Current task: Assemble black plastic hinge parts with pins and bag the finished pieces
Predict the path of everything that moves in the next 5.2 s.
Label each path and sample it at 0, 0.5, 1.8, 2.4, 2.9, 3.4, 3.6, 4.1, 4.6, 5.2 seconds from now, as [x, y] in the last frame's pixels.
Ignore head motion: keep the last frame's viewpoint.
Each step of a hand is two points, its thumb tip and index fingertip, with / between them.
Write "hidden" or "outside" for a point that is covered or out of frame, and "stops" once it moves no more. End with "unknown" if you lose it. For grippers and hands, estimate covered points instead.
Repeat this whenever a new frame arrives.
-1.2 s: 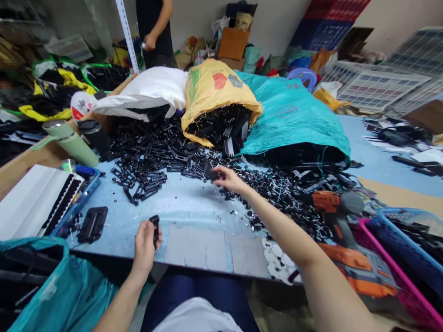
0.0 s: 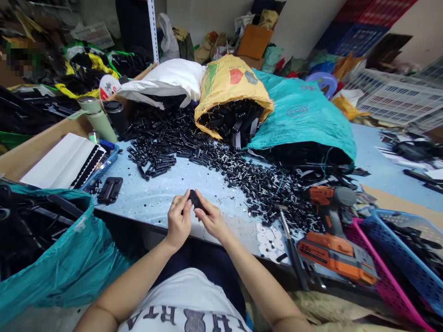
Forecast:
short black hinge link with round end: [187, 206] [183, 208] [188, 228] [188, 228] [180, 213] [179, 212] [189, 225] stops
long black plastic hinge housing: [197, 202] [201, 207] [201, 210] [201, 212] [206, 214] [206, 215] [204, 215] stops
slim black plastic hinge arm: hidden hidden [259, 167] [221, 230] [217, 224] [217, 221] [225, 226] [230, 228] stops
small metal pin: hidden hidden hidden hidden hidden hidden hidden [242, 180] [223, 205] [219, 216]
left hand: [188, 203]/[190, 191] [185, 205]/[181, 196] [198, 199]/[199, 191] [206, 210]/[209, 202] [214, 231]/[209, 211] [213, 230]/[210, 214] [226, 201]/[228, 194] [214, 189]/[216, 188] [183, 209]/[184, 213] [186, 208]/[186, 212]
right hand: [196, 211]/[195, 190] [214, 193]/[212, 183] [260, 177]/[260, 168] [225, 237]/[224, 231] [223, 227]/[226, 223] [223, 226]/[226, 221] [225, 230]/[226, 224] [245, 182]/[243, 179] [226, 205]/[225, 203] [222, 217]/[217, 218]

